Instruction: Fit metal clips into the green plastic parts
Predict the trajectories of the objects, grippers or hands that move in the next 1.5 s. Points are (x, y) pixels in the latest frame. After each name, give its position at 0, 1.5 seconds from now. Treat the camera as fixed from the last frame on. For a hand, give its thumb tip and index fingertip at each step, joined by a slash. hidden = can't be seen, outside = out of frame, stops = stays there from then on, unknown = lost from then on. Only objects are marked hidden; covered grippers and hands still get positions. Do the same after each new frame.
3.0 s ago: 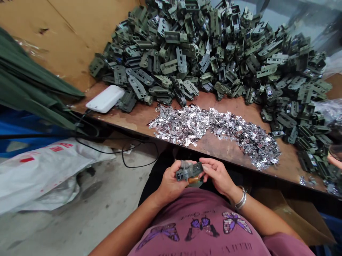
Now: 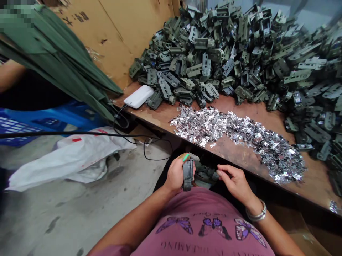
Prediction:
green plastic part: (188, 174) (208, 170)
left hand: (187, 153)/(194, 165) (209, 164)/(211, 168)
right hand: (218, 172)/(215, 169) (205, 180)/(211, 167)

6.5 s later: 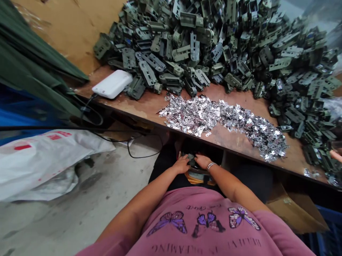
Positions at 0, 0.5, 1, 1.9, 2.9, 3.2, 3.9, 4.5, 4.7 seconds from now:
green plastic part: (232, 81) (232, 81) (232, 81) (231, 87) (209, 155) (213, 155) (215, 150) (218, 159) (215, 161)
small box of green parts: (198, 169) (202, 170) (200, 169) (206, 167) stops
small metal clip: hidden hidden hidden hidden (228, 129) (228, 129) (229, 130) (233, 155) (227, 158)
left hand: (192, 162)/(192, 158) (191, 161)/(191, 157) (189, 165)/(192, 159) (213, 172)/(213, 165) (218, 156)/(211, 155) (223, 158)/(215, 155) (224, 154)/(216, 149) (226, 166)/(223, 153) (225, 170)/(220, 158)

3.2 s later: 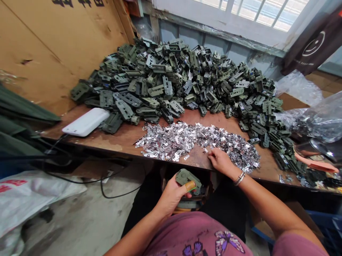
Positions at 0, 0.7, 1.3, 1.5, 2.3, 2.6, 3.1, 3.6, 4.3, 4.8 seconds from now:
green plastic part: (188, 181) (190, 175) (194, 184) (190, 188) (188, 187) (191, 186) (184, 188) (192, 182) (188, 181) (187, 187)
small metal clip: (206, 150) (206, 150) (207, 177) (200, 183) hidden hidden hidden hidden hidden hidden
small metal clip: hidden hidden hidden hidden hidden hidden (204, 149) (197, 173) (193, 177) hidden
left hand: (197, 182)/(191, 180) (198, 179)/(192, 173) (202, 190)/(199, 176) (200, 195)/(197, 183) (197, 192)/(191, 179) (192, 192)/(195, 179) (191, 175)/(189, 178) (199, 183)/(197, 173) (194, 188)/(191, 181) (195, 190)/(188, 190)
right hand: (211, 156)/(210, 157) (209, 154)/(210, 157) (209, 181)/(205, 182) (208, 187)/(200, 190) (198, 179)/(195, 176) (197, 179)/(192, 171) (208, 149)/(207, 151) (199, 174)/(201, 174) (197, 179)/(192, 179) (201, 182)/(195, 176)

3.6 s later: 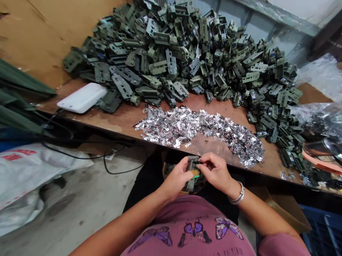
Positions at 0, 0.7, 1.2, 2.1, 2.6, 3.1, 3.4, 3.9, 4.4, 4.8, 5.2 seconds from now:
green plastic part: (192, 171) (188, 170) (186, 176) (182, 177) hidden hidden hidden hidden hidden hidden hidden
green plastic part: (209, 95) (209, 95) (209, 95) (209, 95) (207, 94) (189, 157) (186, 164) (187, 166) (186, 162) (187, 174) (186, 178)
small metal clip: hidden hidden hidden hidden hidden hidden hidden (203, 147) (199, 155) (201, 169) (197, 172)
left hand: (199, 173)/(198, 163) (193, 176)/(191, 170) (195, 179)/(187, 179) (188, 167)/(183, 174) (200, 169)/(197, 170) (194, 160)/(193, 155) (192, 162)/(188, 163) (194, 167)/(189, 164) (193, 167)/(186, 160) (194, 181)/(192, 167) (194, 185)/(193, 172)
right hand: (200, 164)/(202, 164) (198, 168)/(193, 169) (201, 172)/(196, 166) (216, 127)/(214, 125) (208, 100)/(210, 97) (203, 151)/(204, 156) (206, 143)/(207, 144) (205, 147)/(207, 148) (202, 156)/(200, 158) (204, 171)/(199, 171) (200, 176)/(195, 175)

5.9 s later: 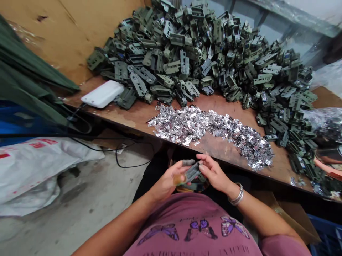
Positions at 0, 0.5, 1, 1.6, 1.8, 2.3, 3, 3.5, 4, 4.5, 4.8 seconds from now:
green plastic part: (193, 173) (181, 171) (190, 164) (187, 167) (187, 169) (183, 173) (173, 177) (181, 170) hidden hidden hidden
green plastic part: (192, 89) (192, 89) (192, 89) (192, 89) (192, 89) (192, 89) (192, 89) (192, 89) (193, 90) (194, 157) (198, 165)
small metal clip: hidden (198, 143) (195, 161) (193, 165) (194, 167) hidden hidden hidden hidden hidden hidden
left hand: (192, 178)/(195, 165) (190, 161)/(188, 160) (198, 171)/(196, 162) (195, 173)/(192, 166) (193, 175)/(191, 168) (194, 172)/(189, 171) (174, 158)/(182, 160) (187, 156)/(186, 165) (205, 171)/(202, 174) (198, 156)/(195, 155) (205, 166)/(199, 164)
right hand: (199, 167)/(195, 160) (199, 146)/(200, 150) (198, 163)/(195, 166) (197, 167)/(192, 168) (197, 168)/(192, 169) (205, 168)/(201, 160) (204, 172)/(201, 170) (209, 126)/(207, 125) (195, 97)/(197, 87) (216, 149)/(213, 149) (225, 140)/(224, 142)

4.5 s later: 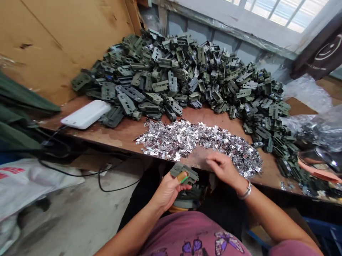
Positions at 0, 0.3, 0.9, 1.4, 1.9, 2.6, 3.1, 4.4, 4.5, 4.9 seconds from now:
green plastic part: (184, 174) (191, 182) (192, 179) (190, 189) (187, 190) (176, 193) (170, 192) (132, 205) (128, 207) (147, 214)
small metal clip: hidden (214, 150) (205, 172) (200, 184) hidden hidden hidden hidden hidden hidden
small metal clip: hidden hidden hidden hidden hidden hidden (202, 158) (205, 162) (206, 163) (209, 163)
left hand: (189, 172)/(186, 171) (197, 182)/(191, 180) (198, 185)/(192, 177) (197, 195)/(193, 183) (193, 195)/(189, 183) (181, 184)/(185, 179) (178, 180)/(177, 180) (139, 188)/(141, 186) (136, 191)/(137, 187) (159, 196)/(159, 194)
right hand: (207, 163)/(204, 163) (216, 151)/(216, 153) (209, 173)/(207, 176) (205, 186)/(200, 190) (203, 185)/(197, 184) (187, 172)/(182, 172) (204, 160)/(203, 162) (206, 163)/(209, 166) (207, 164)/(209, 165) (210, 165)/(210, 166)

